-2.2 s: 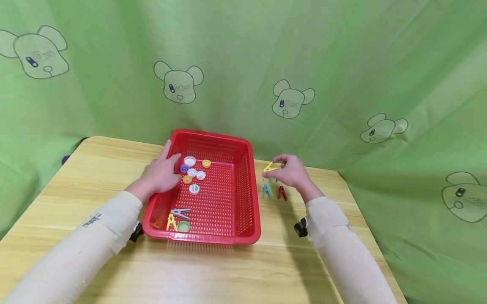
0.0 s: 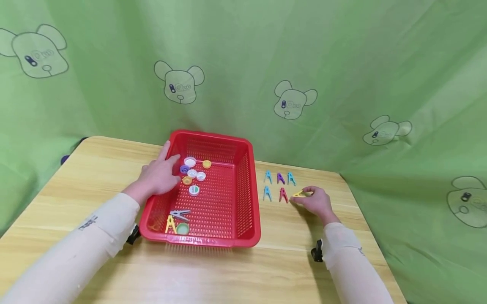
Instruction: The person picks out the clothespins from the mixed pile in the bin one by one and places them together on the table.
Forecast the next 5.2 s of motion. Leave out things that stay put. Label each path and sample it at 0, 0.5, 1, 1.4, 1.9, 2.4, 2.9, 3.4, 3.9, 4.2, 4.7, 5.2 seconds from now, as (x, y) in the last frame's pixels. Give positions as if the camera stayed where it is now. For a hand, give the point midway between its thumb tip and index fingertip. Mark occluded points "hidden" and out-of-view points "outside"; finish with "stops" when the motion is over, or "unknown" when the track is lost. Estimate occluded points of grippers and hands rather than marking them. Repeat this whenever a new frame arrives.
right hand: (308, 194) (306, 194) (309, 198) (310, 197) (309, 200) (306, 200) (308, 198) (301, 176) (273, 157) (252, 149) (222, 153) (202, 178)

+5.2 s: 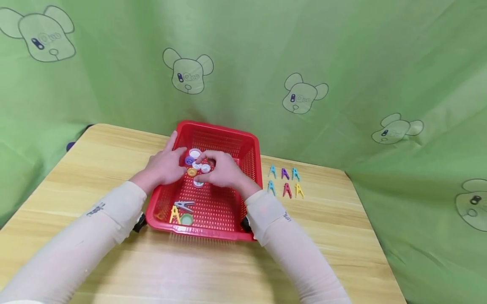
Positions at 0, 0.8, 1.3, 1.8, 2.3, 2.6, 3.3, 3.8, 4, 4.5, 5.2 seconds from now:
gray clothespin: (184, 205) (184, 205) (184, 205) (184, 202) (184, 201) (184, 198) (187, 189) (194, 177) (195, 175) (210, 169) (235, 166)
right hand: (208, 171) (201, 197) (202, 202) (205, 199) (205, 199) (205, 196) (209, 187) (216, 178) (218, 175) (232, 171) (257, 170)

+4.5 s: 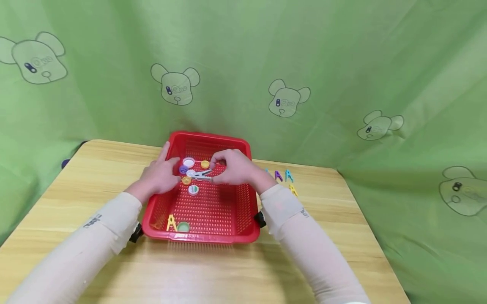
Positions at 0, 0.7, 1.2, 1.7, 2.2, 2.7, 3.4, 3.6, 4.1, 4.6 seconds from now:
gray clothespin: (202, 175) (226, 170) (246, 165) (268, 173) (273, 185) (271, 198) (268, 208) stops
right hand: (223, 175) (247, 173) (266, 172) (284, 181) (288, 195) (285, 208) (281, 217) (280, 219) (279, 216) (284, 192)

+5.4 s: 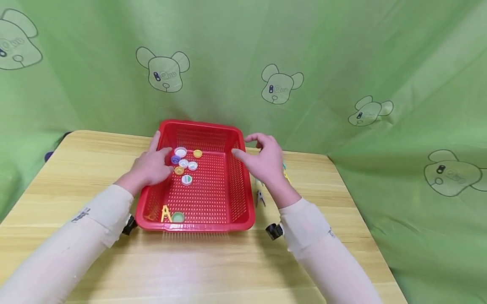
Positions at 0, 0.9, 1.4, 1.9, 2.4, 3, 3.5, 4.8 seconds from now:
yellow clothespin: (165, 214) (165, 214) (165, 214) (165, 214) (165, 214) (164, 213) (169, 211) (175, 206)
right hand: (251, 147) (189, 173) (180, 192) (178, 197) (178, 205) (181, 210) (184, 208) (192, 203)

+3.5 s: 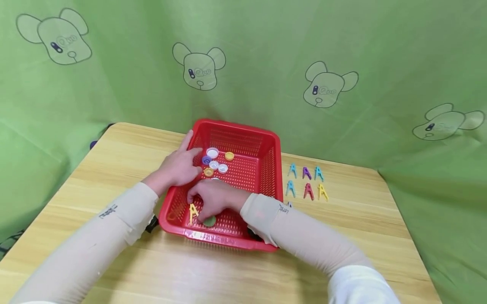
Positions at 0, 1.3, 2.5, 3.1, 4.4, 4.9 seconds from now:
yellow clothespin: (193, 213) (200, 209) (227, 185) (256, 178) (301, 200) (307, 209)
right hand: (208, 213) (216, 209) (241, 186) (271, 181) (315, 203) (321, 212)

